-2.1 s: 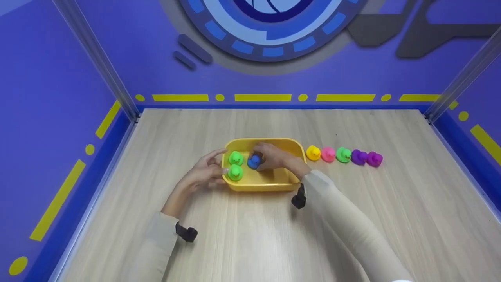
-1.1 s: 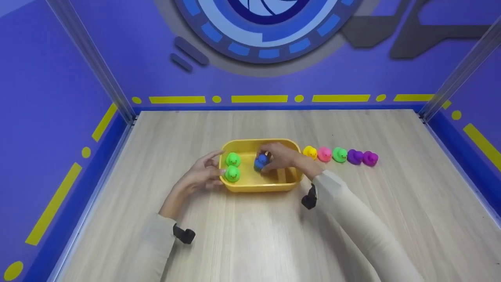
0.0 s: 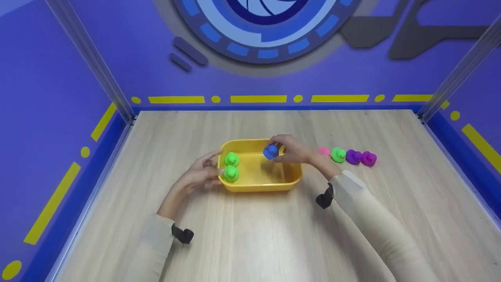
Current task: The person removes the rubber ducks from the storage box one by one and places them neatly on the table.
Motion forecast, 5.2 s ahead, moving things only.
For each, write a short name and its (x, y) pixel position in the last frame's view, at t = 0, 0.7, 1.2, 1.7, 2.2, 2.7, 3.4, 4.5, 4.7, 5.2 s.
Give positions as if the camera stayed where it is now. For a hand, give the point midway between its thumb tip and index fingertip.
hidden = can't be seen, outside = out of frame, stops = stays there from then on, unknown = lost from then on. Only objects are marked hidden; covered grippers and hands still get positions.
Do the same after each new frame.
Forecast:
blue rubber duck: (271, 152) (287, 144) (307, 138) (324, 138) (344, 139) (360, 142) (376, 144) (388, 159) (386, 162) (384, 160)
right hand: (271, 158) (286, 151) (306, 145) (323, 143) (342, 145) (357, 147) (373, 149) (389, 163) (385, 165) (384, 164)

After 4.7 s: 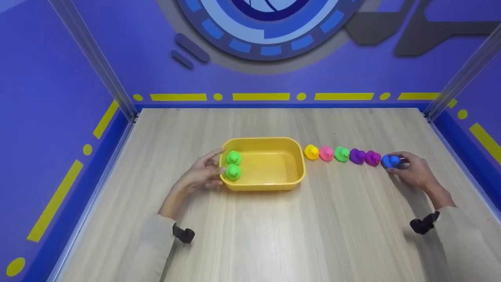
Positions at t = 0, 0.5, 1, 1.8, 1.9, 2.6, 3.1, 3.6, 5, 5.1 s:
right hand: (389, 165) (389, 163) (389, 163) (396, 161) (397, 160) (374, 148) (351, 142) (329, 138) (267, 148) (264, 150)

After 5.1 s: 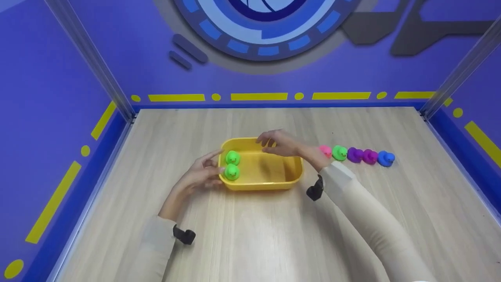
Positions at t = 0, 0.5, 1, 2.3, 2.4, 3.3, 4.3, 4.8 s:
green rubber duck: (232, 172) (232, 172) (232, 172) (239, 175) (242, 175) (254, 173) (271, 152) (281, 152)
right hand: (263, 149) (247, 156) (239, 159) (242, 178) (245, 178) (258, 177) (274, 157) (282, 156)

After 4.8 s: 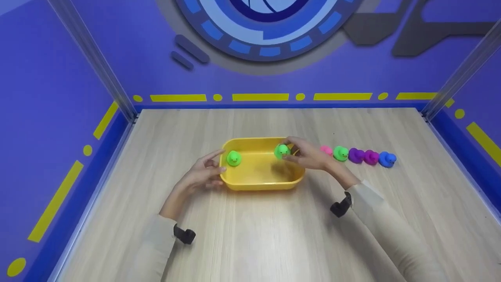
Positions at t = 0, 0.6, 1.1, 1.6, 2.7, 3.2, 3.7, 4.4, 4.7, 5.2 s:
green rubber duck: (282, 152) (291, 148) (302, 145) (313, 142) (351, 140) (375, 138) (384, 141) (404, 148) (406, 152) (405, 162)
right hand: (284, 156) (293, 152) (304, 149) (314, 145) (352, 144) (376, 143) (386, 145) (405, 152) (407, 157) (406, 164)

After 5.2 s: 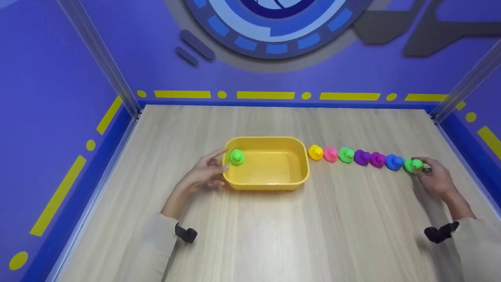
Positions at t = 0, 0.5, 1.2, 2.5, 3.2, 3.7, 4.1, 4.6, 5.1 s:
right hand: (414, 167) (414, 168) (413, 167) (387, 145) (358, 147) (338, 150) (322, 149) (304, 147) (280, 151)

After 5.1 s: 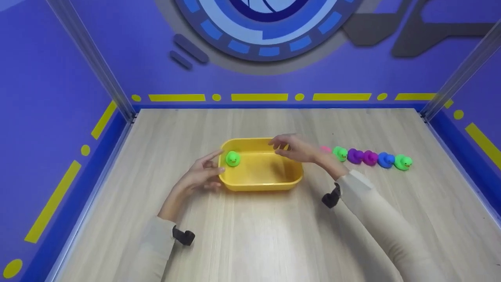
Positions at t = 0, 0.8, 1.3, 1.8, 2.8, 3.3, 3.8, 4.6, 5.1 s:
green rubber duck: (233, 159) (233, 159) (233, 161) (235, 164) (248, 160) (254, 158) (261, 155) (279, 150) (290, 155)
right hand: (275, 152) (247, 160) (235, 165) (234, 169) (249, 167) (255, 165) (262, 162) (279, 158) (289, 161)

